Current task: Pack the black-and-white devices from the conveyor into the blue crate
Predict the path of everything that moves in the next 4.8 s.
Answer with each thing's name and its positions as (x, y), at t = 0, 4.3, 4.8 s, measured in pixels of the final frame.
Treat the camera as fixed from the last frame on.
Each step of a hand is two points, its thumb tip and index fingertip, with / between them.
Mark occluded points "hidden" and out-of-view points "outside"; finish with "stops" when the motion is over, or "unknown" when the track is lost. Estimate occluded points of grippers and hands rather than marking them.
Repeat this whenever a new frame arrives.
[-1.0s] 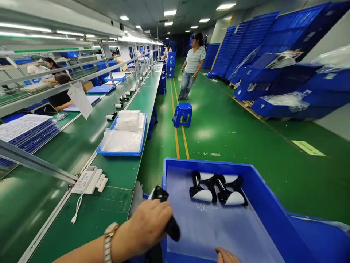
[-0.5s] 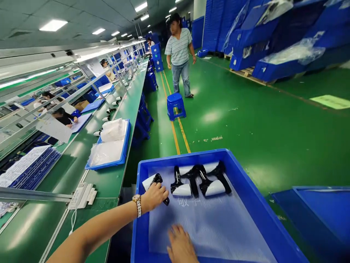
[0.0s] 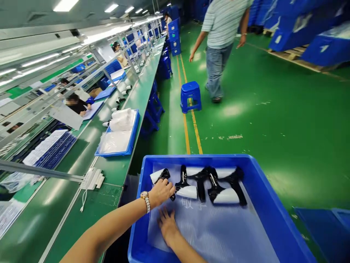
black-and-white handheld device: hidden (80, 149) (89, 151)
left hand: (170, 191)/(171, 190) (81, 218)/(79, 216) (91, 207)/(87, 204)

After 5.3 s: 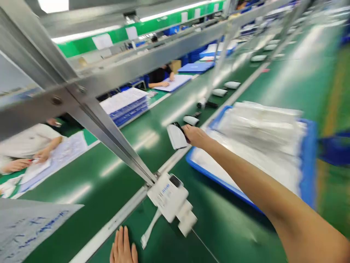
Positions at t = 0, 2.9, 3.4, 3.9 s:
black-and-white handheld device: (178, 135) hidden outside outside
left hand: (130, 243)/(122, 226) outside outside outside/(125, 249)

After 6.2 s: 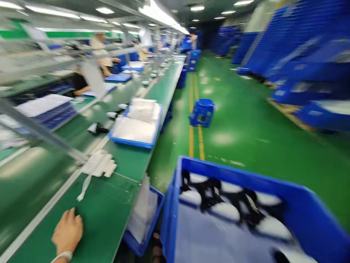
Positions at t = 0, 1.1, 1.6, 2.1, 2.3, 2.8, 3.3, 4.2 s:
black-and-white handheld device: (97, 129) (97, 129) (78, 132) (89, 129) (88, 159) outside outside outside
left hand: (76, 216)/(75, 209) (73, 201)/(72, 195) unknown

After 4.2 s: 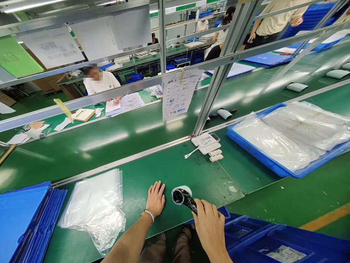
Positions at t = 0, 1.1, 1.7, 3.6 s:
black-and-white handheld device: (183, 197) (190, 196) (193, 197) (149, 201)
left hand: (162, 195)/(164, 184) (162, 194)/(164, 184) (161, 194)/(164, 184) (118, 191)/(119, 193)
right hand: (199, 209)/(194, 200) (207, 210)/(200, 201) (206, 209)/(201, 200) (160, 210)/(165, 207)

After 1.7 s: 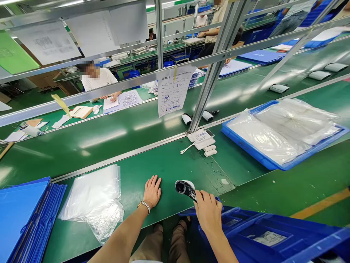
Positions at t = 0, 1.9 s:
black-and-white handheld device: (186, 188) (151, 192)
left hand: (158, 188)/(160, 178) (116, 186)/(117, 188)
right hand: (199, 200)/(194, 191) (156, 201)/(161, 200)

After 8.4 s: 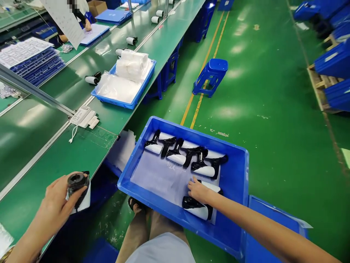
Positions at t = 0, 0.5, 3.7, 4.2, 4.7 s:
black-and-white handheld device: hidden (136, 179) hidden hidden (179, 175)
black-and-white handheld device: (93, 79) (93, 79) (93, 79) (44, 86) hidden
right hand: (193, 193)/(192, 197) (191, 191)/(190, 193) (80, 92)/(74, 92) (70, 93)/(72, 96) unknown

